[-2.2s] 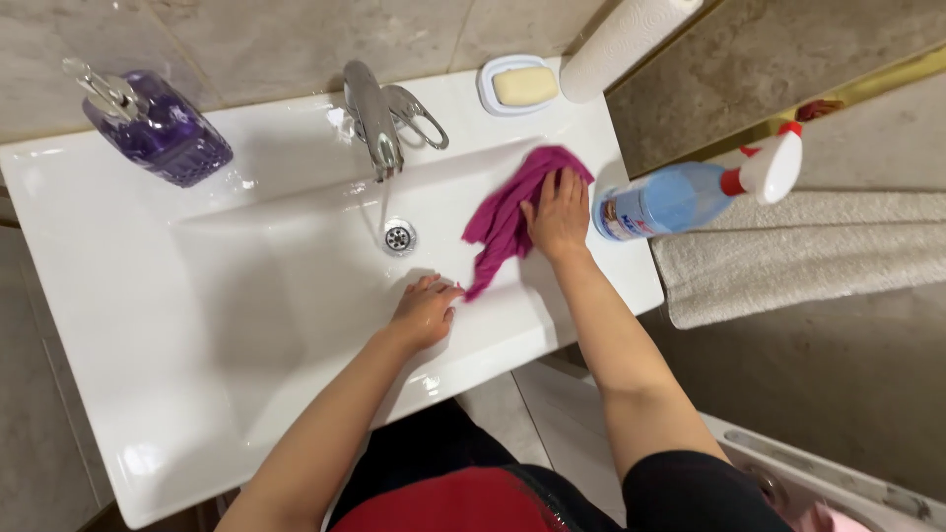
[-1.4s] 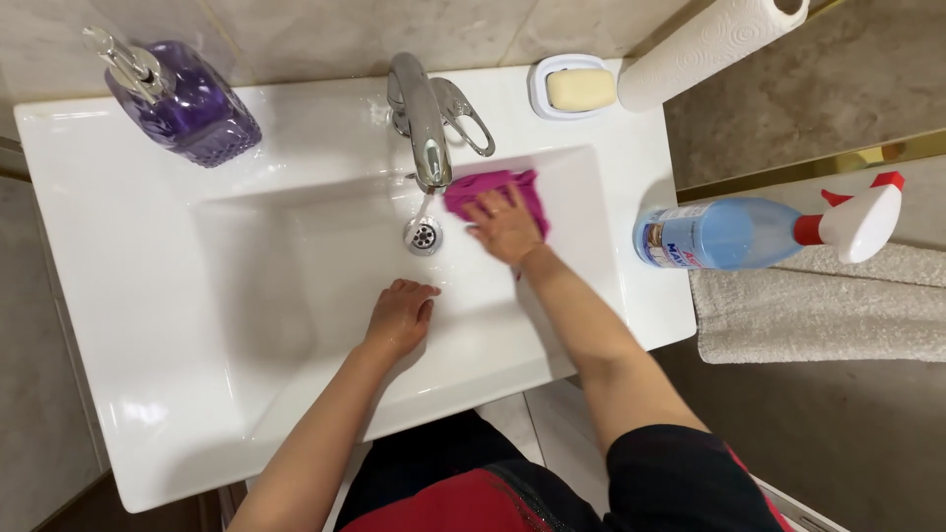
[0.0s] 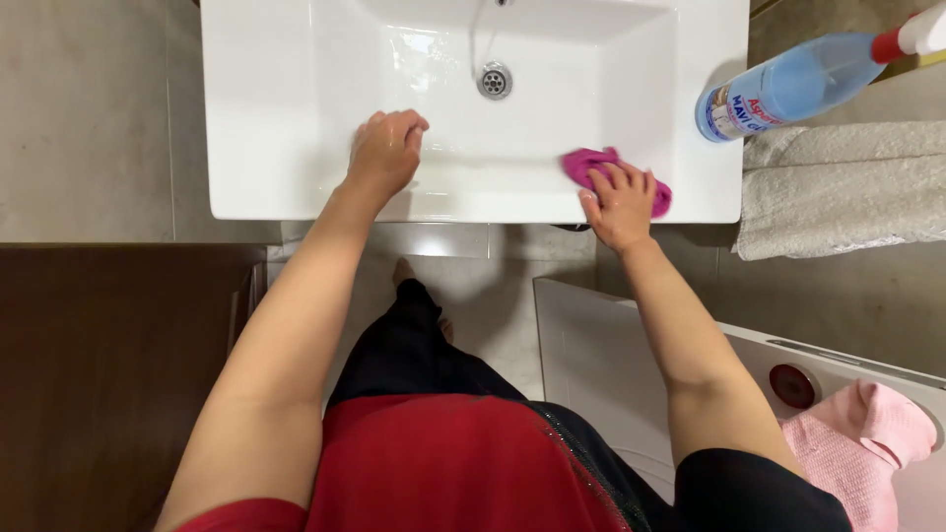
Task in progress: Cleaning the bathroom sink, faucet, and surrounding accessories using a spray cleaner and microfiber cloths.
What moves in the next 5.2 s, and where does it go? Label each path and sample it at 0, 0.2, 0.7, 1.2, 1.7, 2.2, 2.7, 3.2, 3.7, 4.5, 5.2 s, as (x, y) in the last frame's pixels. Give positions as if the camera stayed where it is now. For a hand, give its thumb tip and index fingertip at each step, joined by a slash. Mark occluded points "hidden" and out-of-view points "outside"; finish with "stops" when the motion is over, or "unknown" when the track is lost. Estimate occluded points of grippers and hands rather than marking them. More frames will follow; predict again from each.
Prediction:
magenta microfiber cloth: (609, 177) (570, 171) (485, 102) (501, 17) (520, 72) (528, 32) outside (512, 16) (511, 28) (528, 40) outside
left hand: (416, 127)/(423, 129) (409, 138)/(415, 138) (409, 68)/(415, 71) outside outside/(515, 26) outside outside outside (491, 25)/outside outside (549, 53)/(543, 63)
right hand: (571, 196)/(577, 172) (534, 181)/(539, 161) (482, 61)/(489, 37) outside (541, 6)/(532, 16) outside outside outside outside/(519, 3) (530, 13)/(507, 13) outside

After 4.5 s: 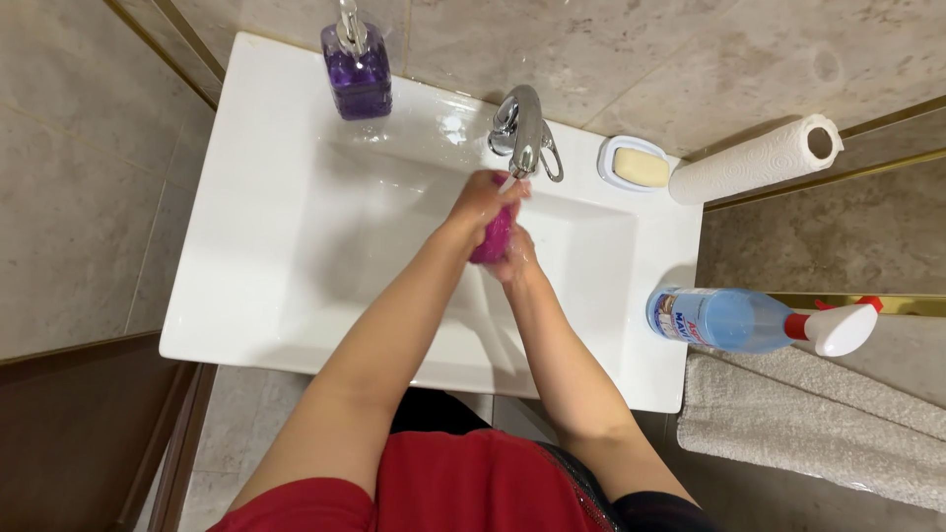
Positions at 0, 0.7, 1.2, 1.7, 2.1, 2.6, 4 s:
magenta microfiber cloth: (497, 231) (480, 210) (482, 218) (459, 169) (467, 142) (431, 123) (318, 335)
purple soap dispenser: (358, 69) (358, 69) (358, 69) (358, 69) (358, 69) (336, 53) (374, 83)
left hand: (534, 195)/(533, 199) (507, 264)/(499, 272) (475, 251)/(479, 251) (407, 202)/(391, 201) (362, 107)/(301, 40) (346, 88)/(310, 6) (377, 106)/(354, 30)
right hand: (504, 204)/(483, 199) (483, 187)/(470, 196) (474, 199)/(470, 204) (469, 178)/(463, 166) (420, 138)/(460, 109) (393, 136)/(414, 100) (324, 382)/(295, 354)

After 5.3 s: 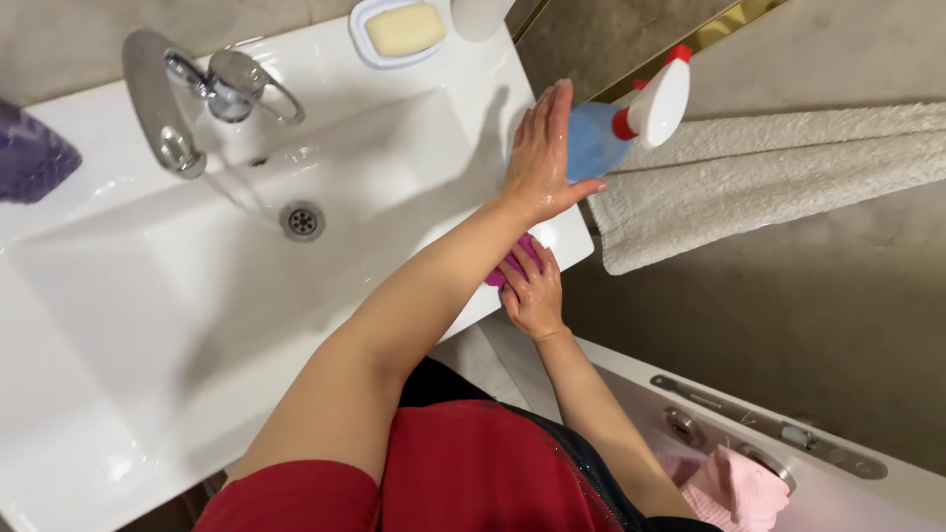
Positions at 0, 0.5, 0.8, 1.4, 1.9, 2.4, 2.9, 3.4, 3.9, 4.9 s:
magenta microfiber cloth: (513, 263) (563, 168) (508, 93) (470, 229) (414, 169) (359, 109) (210, 223) (233, 222) (196, 228) (196, 228)
blue spray cleaner bottle: (597, 139) (505, 157) (389, 185) (509, 124) (551, 97) stops
left hand: (602, 188)/(562, 85) (532, 179)/(518, 102) (418, 195)/(384, 139) (526, 146)/(507, 75) (533, 151)/(511, 70) (260, 179)/(271, 190) (214, 194)/(222, 207) (226, 207)/(234, 195) (208, 126)/(252, 144) (224, 139)/(245, 141)
right hand: (503, 288)/(495, 261) (510, 189)/(553, 165) (483, 113)/(523, 90) (475, 247)/(469, 223) (406, 277)/(403, 256) (313, 128)/(363, 101) (253, 257)/(243, 218) (241, 201)/(234, 191) (285, 145)/(256, 137) (297, 147)/(271, 142)

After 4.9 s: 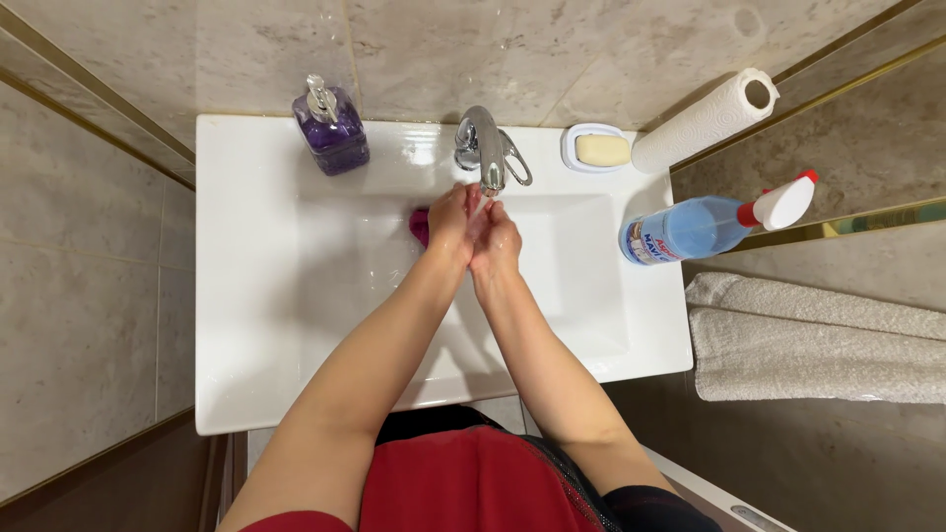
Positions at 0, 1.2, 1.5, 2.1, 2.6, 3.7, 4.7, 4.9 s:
magenta microfiber cloth: (421, 225) (462, 203) (467, 240) (472, 256) (476, 238) (460, 228) (478, 222) (479, 231)
left hand: (462, 176)/(475, 182) (467, 222)/(453, 192) (492, 207)/(486, 196) (487, 210)/(485, 198) (444, 203)/(456, 193) (443, 232)/(457, 223) (446, 207)/(440, 200) (460, 227)/(467, 231)
right hand: (503, 197)/(487, 188) (476, 204)/(481, 193) (509, 216)/(518, 203) (485, 226)/(483, 208) (524, 232)/(516, 224) (460, 212)/(464, 200) (518, 211)/(477, 200) (487, 204)/(476, 202)

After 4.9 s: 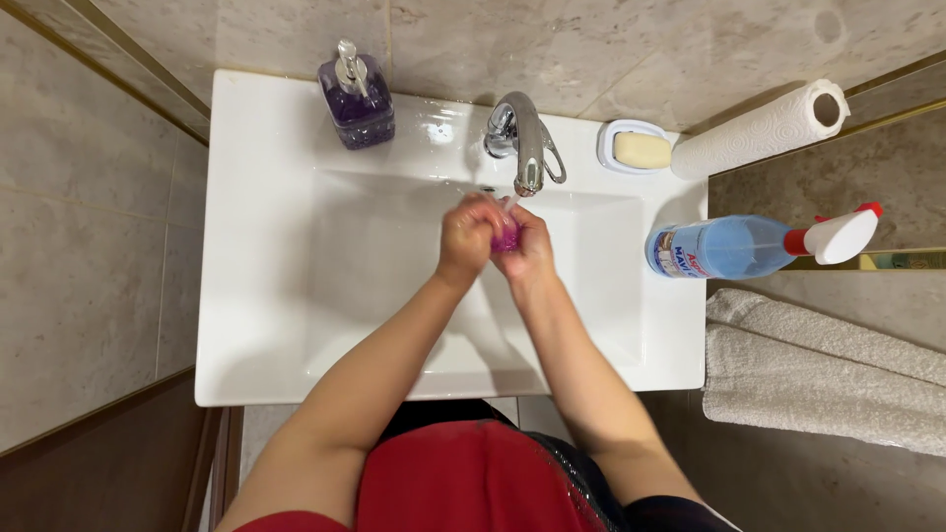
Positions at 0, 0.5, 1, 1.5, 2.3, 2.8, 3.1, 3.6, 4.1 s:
magenta microfiber cloth: (504, 232) (537, 282) (599, 301) (649, 317) (693, 331) stops
left hand: (486, 227)/(494, 232) (544, 341)/(536, 334) (555, 347)/(551, 340) (637, 378)/(625, 374) (632, 292)/(643, 265) (514, 253)/(519, 214) (477, 270)/(500, 241) (485, 305)/(507, 275) outside
right hand: (515, 202)/(503, 199) (507, 252)/(506, 269) (570, 267)/(563, 275) (648, 291)/(639, 294) (628, 291)/(640, 268) (533, 236)/(546, 191) (520, 280)/(521, 245) (570, 384)/(597, 359) outside

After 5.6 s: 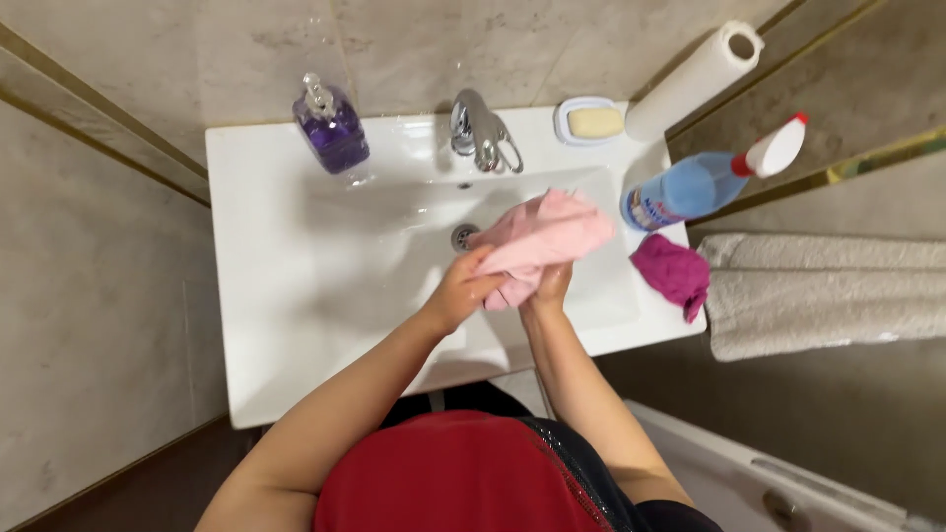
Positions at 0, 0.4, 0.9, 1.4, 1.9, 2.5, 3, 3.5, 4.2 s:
light pink microfiber cloth: (540, 241) (479, 126) (504, 145) (507, 191) (477, 107) (495, 151) (471, 121) (469, 132) (493, 109)
left hand: (505, 283)/(510, 260) (474, 136)/(474, 128) (501, 175)/(494, 160) (454, 139)/(452, 128) (462, 108)/(461, 77) (486, 191)/(473, 139) (443, 113)/(467, 115) (458, 141)/(454, 135) (486, 143)/(485, 126)
right hand: (529, 205)/(550, 184) (465, 150)/(487, 119) (502, 176)/(516, 139) (475, 147)/(477, 129) (480, 99)/(466, 96) (498, 181)/(487, 174) (468, 113)/(463, 98) (466, 143)/(465, 113) (475, 154)/(482, 107)

